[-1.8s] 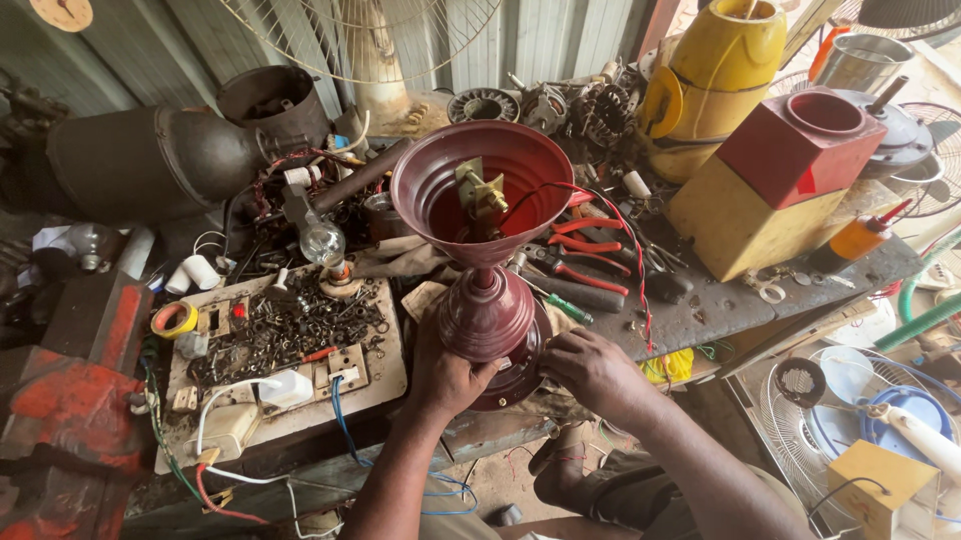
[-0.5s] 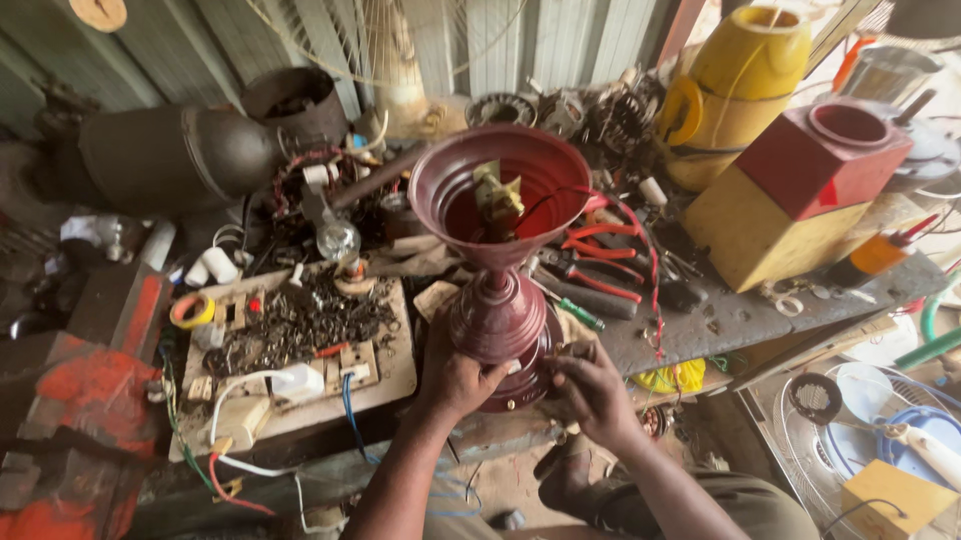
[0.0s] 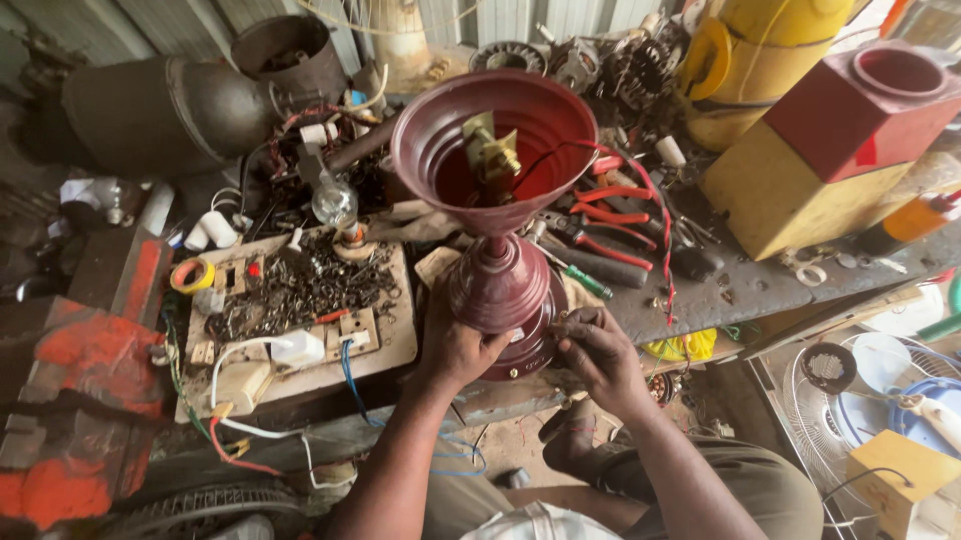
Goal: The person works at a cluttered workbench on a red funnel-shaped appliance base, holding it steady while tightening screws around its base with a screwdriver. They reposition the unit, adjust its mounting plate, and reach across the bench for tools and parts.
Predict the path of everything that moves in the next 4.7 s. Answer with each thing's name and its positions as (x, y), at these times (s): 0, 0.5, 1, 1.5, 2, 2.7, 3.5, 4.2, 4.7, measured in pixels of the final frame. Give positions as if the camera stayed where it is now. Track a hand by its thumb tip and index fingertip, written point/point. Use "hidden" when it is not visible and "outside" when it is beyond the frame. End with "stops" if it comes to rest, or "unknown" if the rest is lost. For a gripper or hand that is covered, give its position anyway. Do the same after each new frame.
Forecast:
right hand: (562, 346)/(558, 333) (559, 345)/(561, 333) (560, 345)/(565, 331) (562, 347)/(561, 332) (558, 345)/(562, 334) (559, 344)/(561, 334) (558, 344)/(560, 335) (556, 344)/(561, 336) (566, 323)/(578, 313)

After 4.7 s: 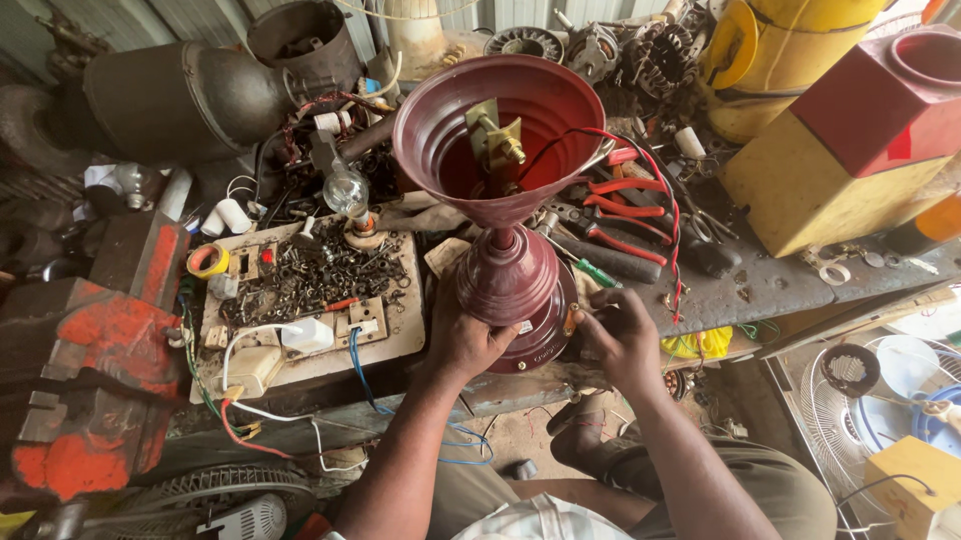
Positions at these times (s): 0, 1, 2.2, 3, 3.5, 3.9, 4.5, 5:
right hand: (577, 317)/(590, 306) (574, 310)/(577, 306) (577, 310)/(576, 305) (565, 335)/(572, 326) (565, 336)/(570, 327) (564, 335)/(568, 328) (571, 339)/(569, 326) (571, 337)/(577, 330)

